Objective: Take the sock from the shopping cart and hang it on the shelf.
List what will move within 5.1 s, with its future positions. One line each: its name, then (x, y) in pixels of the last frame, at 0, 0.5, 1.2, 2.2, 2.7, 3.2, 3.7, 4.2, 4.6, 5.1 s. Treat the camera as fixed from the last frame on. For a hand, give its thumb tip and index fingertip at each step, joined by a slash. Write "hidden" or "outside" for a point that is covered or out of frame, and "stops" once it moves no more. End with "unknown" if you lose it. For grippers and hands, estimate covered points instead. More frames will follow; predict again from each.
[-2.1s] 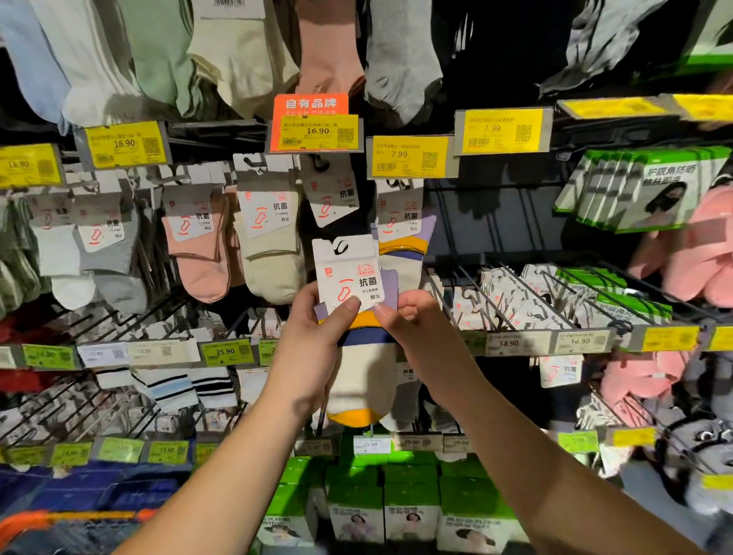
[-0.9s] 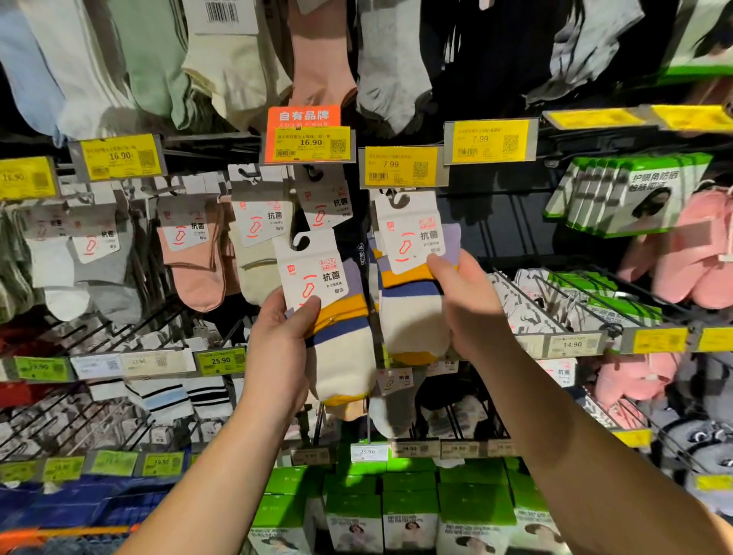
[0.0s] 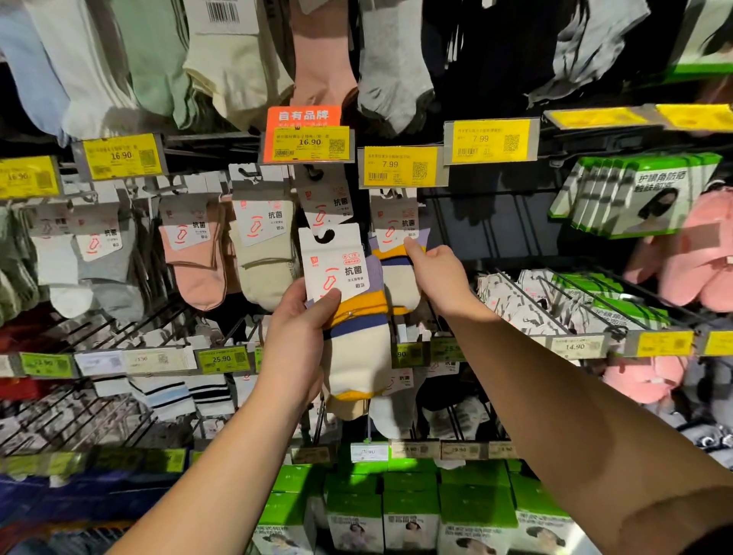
white sock pair with purple and yellow cuff: (350, 315) (363, 315) (399, 285) (394, 264) stops
left hand: (336, 294)/(338, 274) (347, 295)/(350, 272) (374, 273)/(376, 271) (375, 266)/(377, 254) (394, 360)/(401, 357) outside outside outside outside outside
right hand: (409, 236)/(420, 260) (408, 288)/(399, 306) (415, 255)/(411, 273) (413, 236)/(429, 261) (468, 375)/(473, 387) outside outside outside outside outside

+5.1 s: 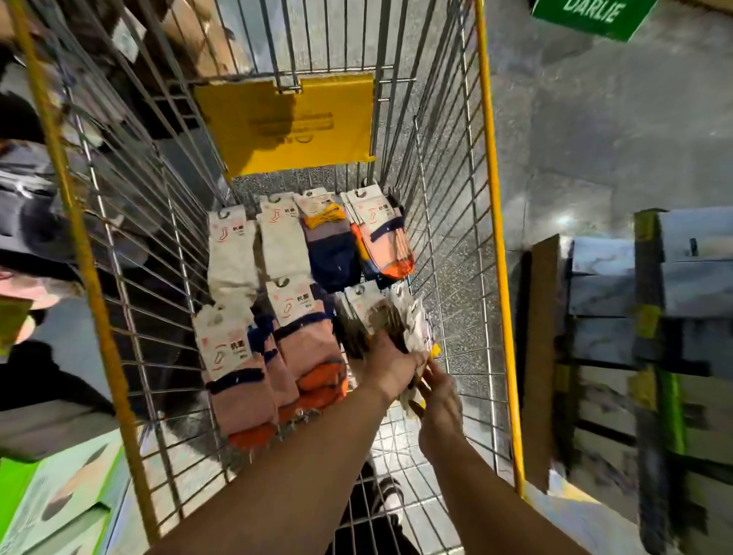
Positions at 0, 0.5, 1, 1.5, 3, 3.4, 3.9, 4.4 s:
white sock pair with purple and yellow cuff: (417, 343) (393, 349) (339, 439) hidden hidden hidden hidden hidden
left hand: (432, 351)/(396, 337) (398, 358)/(387, 344) (336, 420)/(332, 389) unknown
right hand: (447, 372)/(425, 360) (414, 364)/(410, 363) (325, 438)/(340, 375) unknown

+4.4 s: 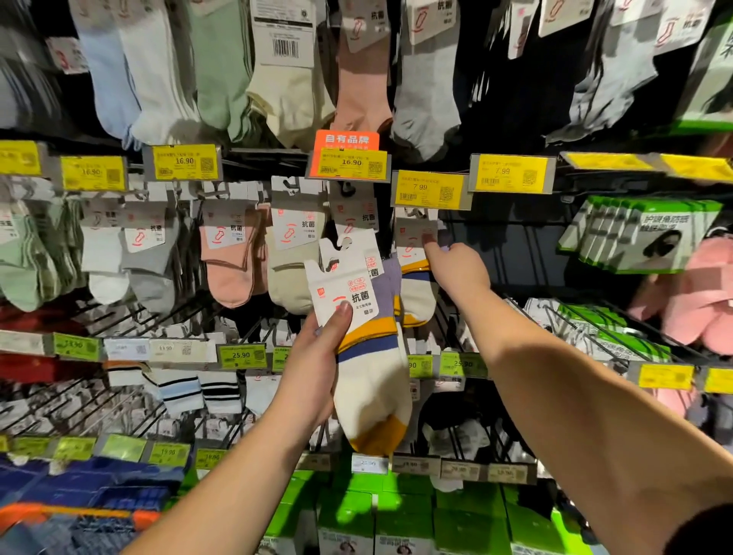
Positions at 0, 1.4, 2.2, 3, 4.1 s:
white sock pair with purple and yellow cuff: (366, 349) (380, 364) (421, 291) (419, 276) (419, 261)
white sock pair with purple and yellow cuff: hidden (331, 334) (342, 331) (349, 323) (372, 334)
left hand: (349, 308)/(355, 297) (334, 314)/(340, 306) (313, 289)/(317, 287) (320, 281)/(323, 279) (363, 313)/(358, 304)
right hand: (434, 242)/(439, 259) (392, 328)/(392, 307) (434, 248)/(434, 252) (434, 242)/(443, 257) (386, 304)/(388, 300)

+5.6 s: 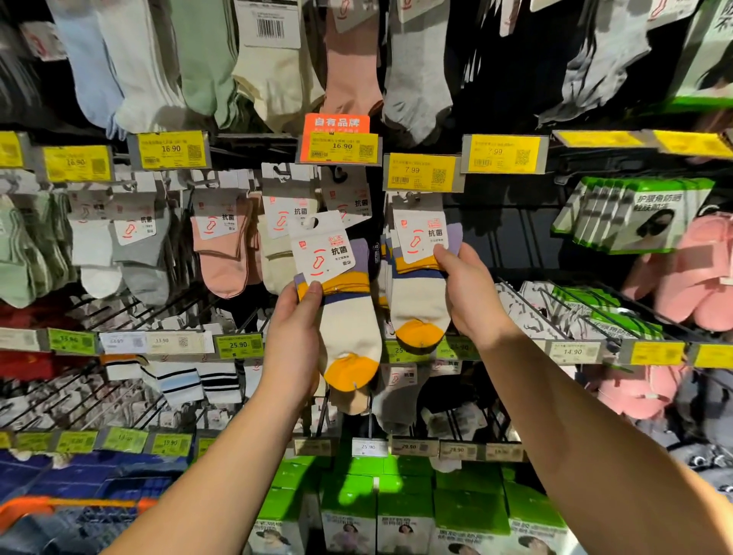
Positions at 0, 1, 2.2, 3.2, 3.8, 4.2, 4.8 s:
white sock pair with purple and yellow cuff: (420, 275) (409, 260) hidden hidden hidden hidden hidden
white sock pair with purple and yellow cuff: (341, 303) (352, 306) (412, 276) (406, 263) (413, 261) hidden hidden
left hand: (315, 285)/(323, 273) (334, 284)/(339, 277) (389, 274)/(388, 273) (385, 302)/(384, 290) (508, 436)/(513, 440) outside outside
right hand: (432, 246)/(427, 243) (428, 246)/(448, 249) (428, 250)/(417, 251) (420, 248)/(432, 269) (556, 457)/(565, 478) outside outside

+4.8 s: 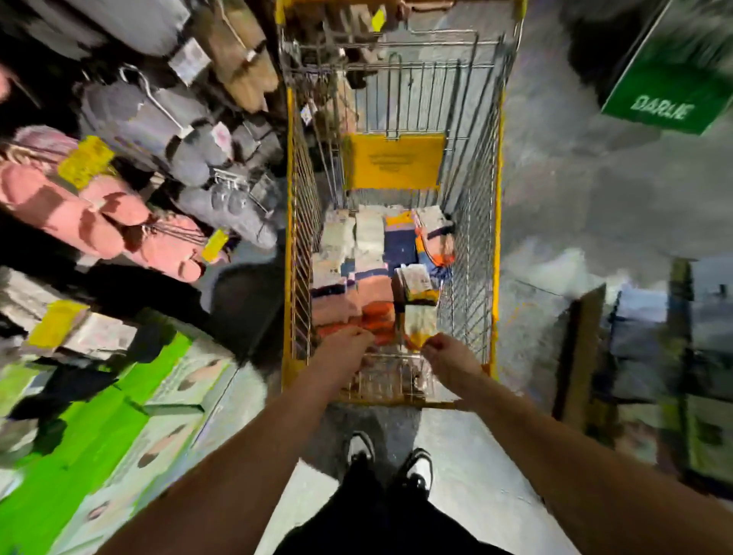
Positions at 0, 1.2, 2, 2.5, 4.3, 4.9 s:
white sock pair with purple and yellow cuff: (419, 304) (422, 299) (441, 288) (391, 218) outside hidden
bunch of white striped socks: (412, 307) (414, 302) (429, 293) (384, 223) hidden hidden
left hand: (372, 341)/(379, 349) (420, 307)/(418, 309) (440, 288)/(427, 309) (399, 226)/(395, 236) unknown
right hand: (423, 347)/(423, 352) (420, 303)/(423, 311) (450, 284)/(450, 313) (445, 240)/(424, 249) outside unknown

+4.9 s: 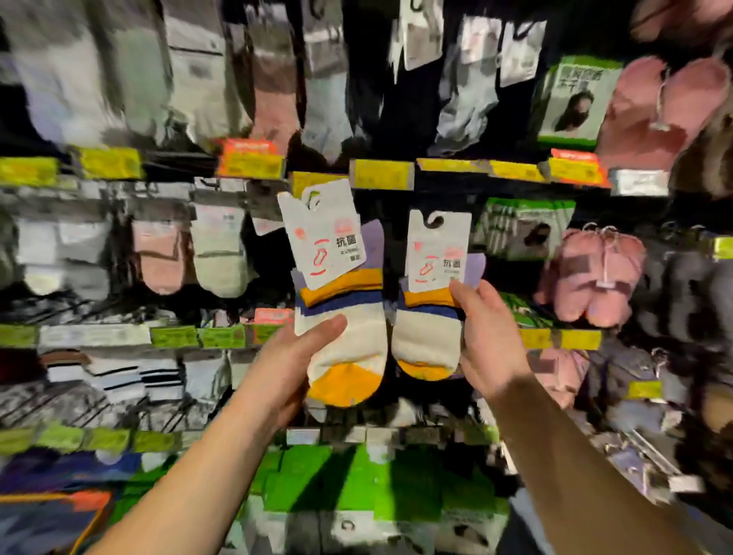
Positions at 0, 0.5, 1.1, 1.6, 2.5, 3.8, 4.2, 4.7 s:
white sock pair with purple and yellow cuff: (433, 298) (359, 299) (332, 278) (331, 272) (321, 258) (306, 247) hidden hidden
white sock pair with purple and yellow cuff: (338, 295) (261, 281) (246, 271) (235, 267) (240, 274) (333, 286) (326, 273) (327, 275)
bunch of white striped socks: (332, 295) (256, 281) (241, 271) (231, 268) (236, 274) (242, 280) (239, 275) (227, 275)
left hand: (346, 325)/(348, 302) (263, 307)/(274, 287) (248, 296)/(258, 279) (235, 289)/(248, 274) (237, 297)/(249, 280) (241, 275)/(244, 273) (235, 277)/(235, 267) (219, 269)/(230, 264)
right hand: (451, 284)/(441, 276) (370, 279)/(363, 281) (337, 252)/(332, 261) (337, 246)/(332, 250) (339, 236)/(346, 248) (337, 266)/(338, 258) (331, 246)/(333, 243) (333, 247)/(333, 248)

